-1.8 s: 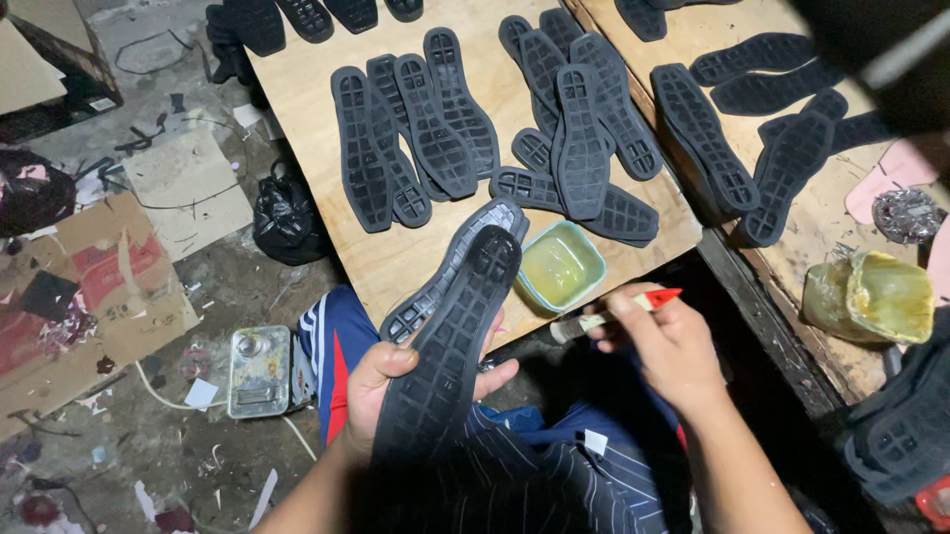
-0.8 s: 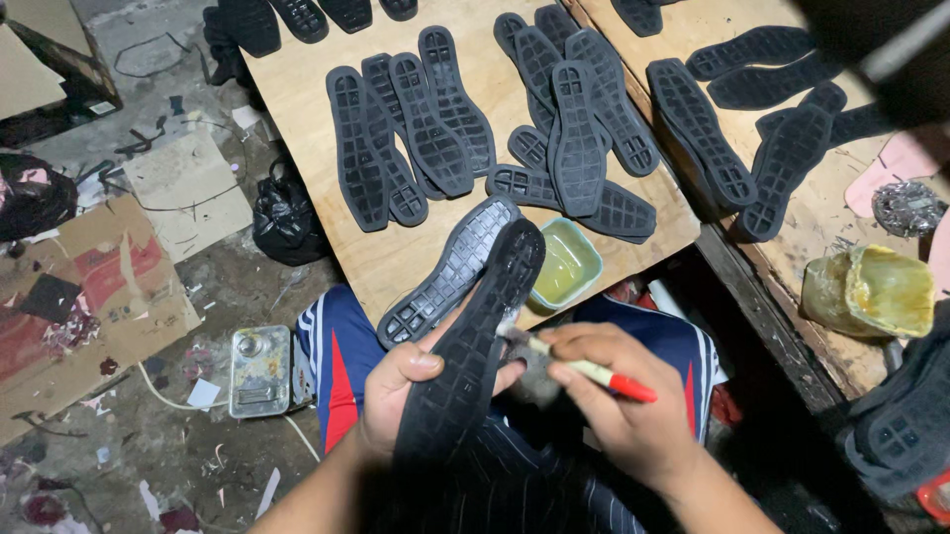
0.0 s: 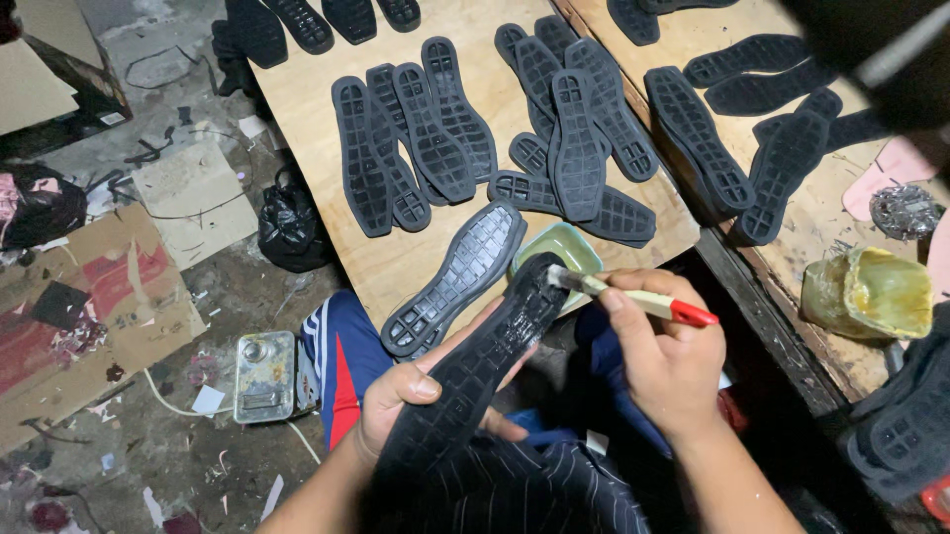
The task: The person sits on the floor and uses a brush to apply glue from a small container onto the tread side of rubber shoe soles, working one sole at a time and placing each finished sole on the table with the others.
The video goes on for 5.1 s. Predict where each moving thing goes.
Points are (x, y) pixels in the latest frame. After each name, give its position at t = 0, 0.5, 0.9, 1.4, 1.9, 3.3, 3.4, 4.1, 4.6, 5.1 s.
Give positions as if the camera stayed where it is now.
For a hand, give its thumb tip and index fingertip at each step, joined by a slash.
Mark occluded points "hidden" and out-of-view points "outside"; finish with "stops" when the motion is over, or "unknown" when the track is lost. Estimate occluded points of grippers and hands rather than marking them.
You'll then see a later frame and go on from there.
glue brush with red-tipped cream handle: (632, 297) (543, 379) (557, 346) (572, 274) (612, 332) (572, 395) (561, 390) (531, 418) (556, 426) (568, 424)
black rubber shoe sole: (468, 371) (470, 369) (463, 372) (433, 341) (460, 332) (471, 290) (474, 286) (475, 254) (483, 258) (498, 271)
left hand: (422, 390)/(506, 310) (441, 384)/(512, 312) (437, 383)/(495, 309) (393, 342)/(462, 290) (415, 337)/(475, 261) (420, 291)/(476, 220) (422, 292)/(479, 219) (425, 265)/(480, 186) (437, 261)/(491, 188) (450, 260)/(521, 214)
right hand: (598, 314)/(600, 296) (533, 369)/(535, 352) (542, 343)/(545, 328) (563, 277)/(568, 262) (604, 333)/(598, 319) (546, 403)/(549, 376) (544, 406)/(549, 382) (515, 441)/(514, 413) (523, 430)/(530, 396) (550, 437)/(539, 420)

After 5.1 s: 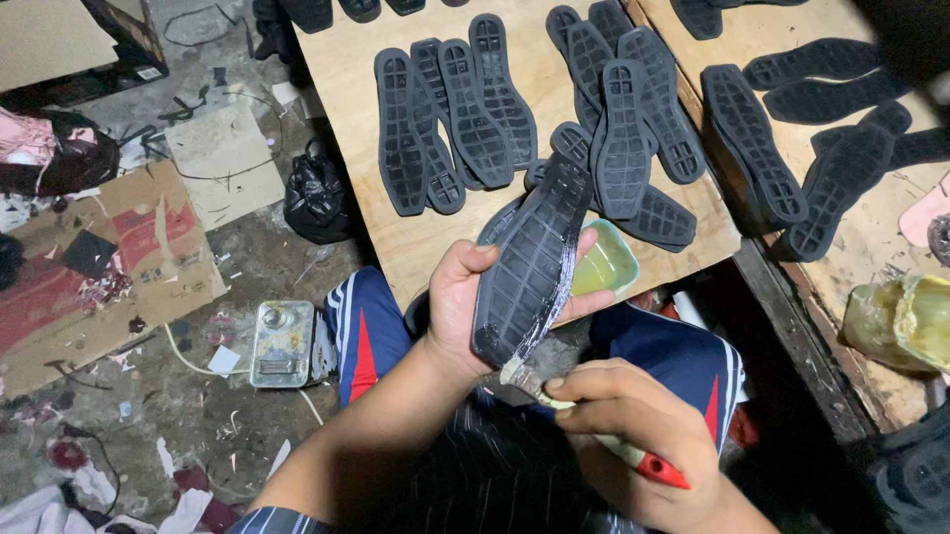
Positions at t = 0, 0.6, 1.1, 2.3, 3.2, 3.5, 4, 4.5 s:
glue brush with red-tipped cream handle: (594, 427) (585, 383) (630, 423) (619, 328) (625, 317) (619, 347) (675, 293) (541, 440)
black rubber shoe sole: (534, 264) (554, 293) (505, 261) (529, 296) (541, 306) (536, 316) (525, 331) (521, 282)
left hand: (487, 248)/(564, 207) (498, 234)/(581, 226) (407, 207)/(525, 181) (458, 247)/(551, 216) (458, 253)/(569, 237) (445, 259)/(571, 260) (447, 272)/(566, 279) (439, 219)/(562, 218)
right hand: (573, 439)/(565, 420) (562, 405)/(551, 378) (596, 420)/(591, 395) (613, 335)/(617, 313) (603, 321)/(613, 301) (605, 344)/(615, 325) (641, 299)/(653, 280) (511, 451)/(514, 432)

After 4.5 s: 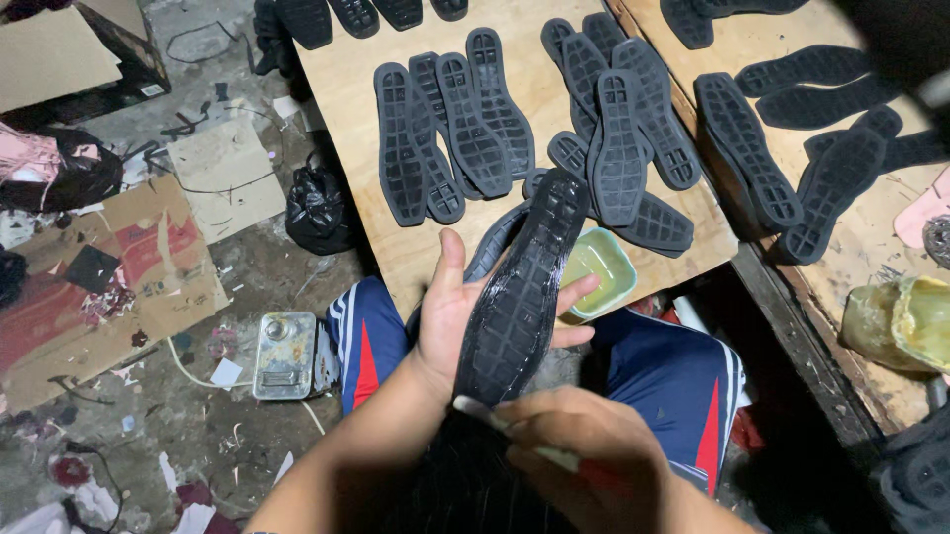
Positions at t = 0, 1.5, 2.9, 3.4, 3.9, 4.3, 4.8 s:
glue brush with red-tipped cream handle: (543, 446) (555, 392) (566, 436) (540, 423) (575, 394) (605, 335) (702, 272)
black rubber shoe sole: (521, 289) (499, 287) (493, 240) (480, 231) (464, 278) (489, 316) (483, 342)
left hand: (439, 229)/(560, 226) (414, 228)/(533, 221) (405, 195)/(525, 180) (381, 190)/(505, 164) (362, 227)/(495, 187) (403, 262)/(534, 257) (407, 306)/(526, 301)
right hand: (514, 458)/(517, 439) (522, 401)/(527, 387) (537, 432)/(534, 415) (535, 447)/(533, 426) (545, 407)/(548, 381) (574, 341)/(584, 322) (670, 265)/(669, 253)

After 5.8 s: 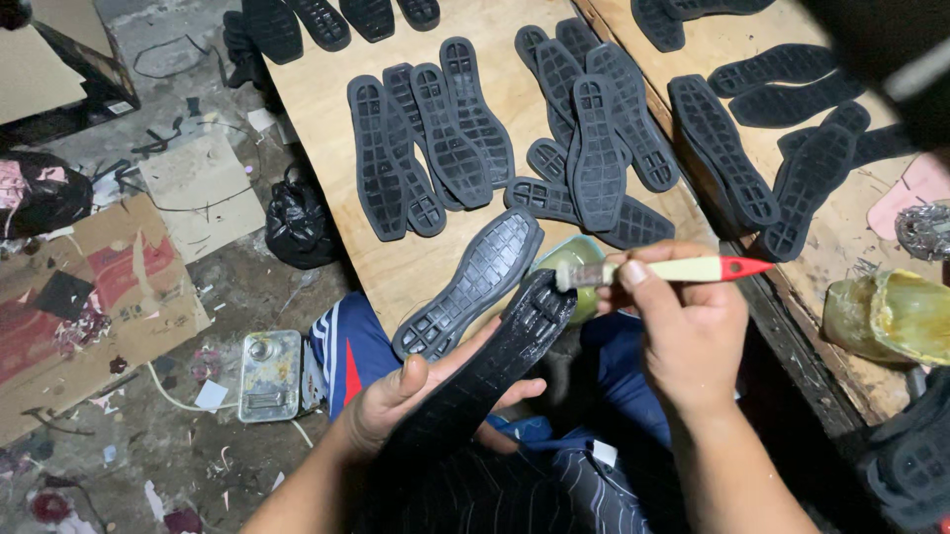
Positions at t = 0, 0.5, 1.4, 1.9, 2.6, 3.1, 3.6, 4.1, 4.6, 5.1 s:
glue brush with red-tipped cream handle: (662, 271) (542, 388) (635, 376) (658, 336) (599, 384) (565, 371) (605, 208) (513, 20) (501, 29) (519, 39)
black rubber shoe sole: (478, 374) (470, 290) (441, 272) (443, 302) (474, 259) (475, 254) (557, 154) outside outside outside
left hand: (410, 353)/(509, 328) (375, 232)/(482, 214) (357, 215)/(441, 186) (376, 261)/(467, 241) (407, 244)/(469, 199) (402, 277)/(435, 200) (364, 283)/(365, 280) (386, 303)/(372, 288) (390, 306)/(378, 292) (393, 315)/(382, 296)
right hand: (635, 268)/(634, 256) (519, 398)/(516, 376) (611, 380)/(609, 350) (673, 329)/(661, 319) (560, 382)/(554, 322) (551, 334)/(549, 286) (611, 151)/(609, 108) outside outside outside/(488, 4)

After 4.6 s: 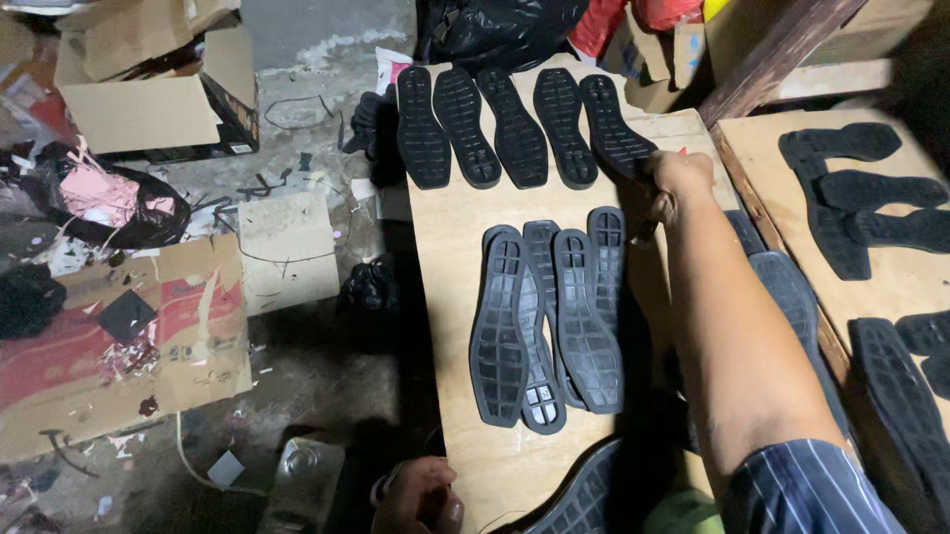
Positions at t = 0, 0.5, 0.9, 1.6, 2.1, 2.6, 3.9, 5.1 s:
glue brush with red-tipped cream handle: (656, 208) (669, 217) (798, 361) outside (710, 523) outside outside outside
black rubber shoe sole: (615, 131) (612, 130) (635, 189) stops
black rubber shoe sole: (572, 497) (572, 497) (572, 497) (566, 495) outside outside outside outside
left hand: (460, 475)/(449, 451) (458, 481)/(450, 452) (456, 459)/(449, 443) outside/(501, 514) outside outside outside outside
right hand: (639, 146)/(650, 153) (624, 160)/(644, 176) (900, 271)/(826, 280) outside (699, 530)/(712, 520) outside outside outside

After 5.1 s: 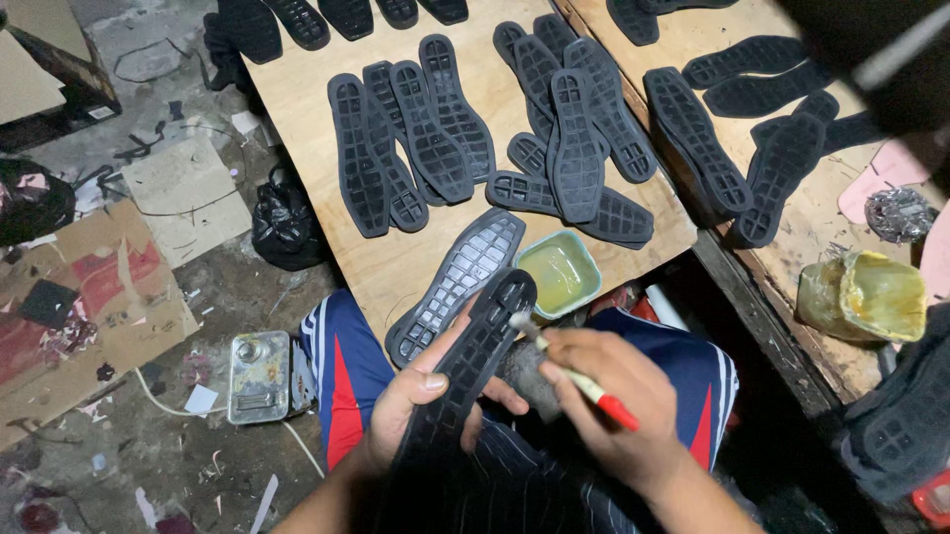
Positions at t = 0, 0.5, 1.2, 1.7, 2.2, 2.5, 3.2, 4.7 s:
glue brush with red-tipped cream handle: (573, 371) (548, 372) (601, 328) (568, 280) (633, 298) (627, 323) (602, 319) (563, 400)
black rubber shoe sole: (460, 378) (469, 385) (459, 388) (427, 350) (437, 339) (465, 348) (476, 350) (454, 321)
left hand: (439, 376)/(480, 300) (453, 386)/(502, 314) (440, 381)/(483, 304) (387, 355)/(459, 304) (392, 361)/(472, 292) (424, 383)/(487, 287) (442, 398)/(496, 294) (406, 301)/(474, 249)
right hand: (552, 373)/(560, 358) (531, 372)/(537, 352) (577, 325)/(580, 308) (560, 287)/(566, 274) (618, 305)/(617, 292) (629, 324)/(623, 308) (590, 331)/(593, 311) (548, 416)/(545, 388)

